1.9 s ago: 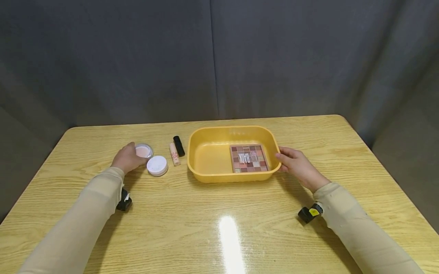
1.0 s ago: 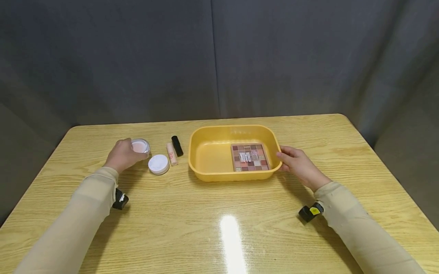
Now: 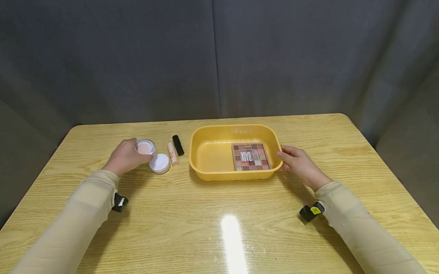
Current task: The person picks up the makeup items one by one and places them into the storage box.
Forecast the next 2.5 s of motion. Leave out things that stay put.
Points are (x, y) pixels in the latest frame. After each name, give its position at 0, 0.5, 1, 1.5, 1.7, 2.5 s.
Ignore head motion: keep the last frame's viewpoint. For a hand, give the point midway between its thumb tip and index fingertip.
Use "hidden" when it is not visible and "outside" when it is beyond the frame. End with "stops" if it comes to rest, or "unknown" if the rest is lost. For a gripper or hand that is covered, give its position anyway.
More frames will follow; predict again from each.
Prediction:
round pink blush compact with clear lid: (144, 148) (147, 148) (154, 148) (162, 150) (164, 151) hidden
left hand: (153, 152) (155, 152) (161, 152) (169, 155) (172, 155) unknown

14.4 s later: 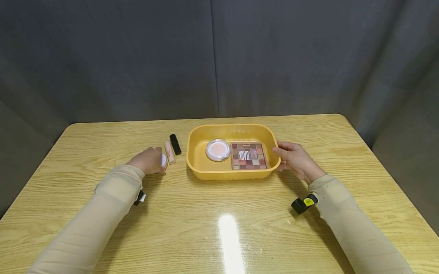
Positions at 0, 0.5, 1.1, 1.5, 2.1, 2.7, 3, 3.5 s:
small round white powder jar: (159, 162) (160, 162) (160, 159) (163, 156) (168, 152) (174, 152) (179, 154) hidden
left hand: (168, 161) (167, 165) (168, 163) (172, 159) (177, 156) (183, 153) (188, 155) unknown

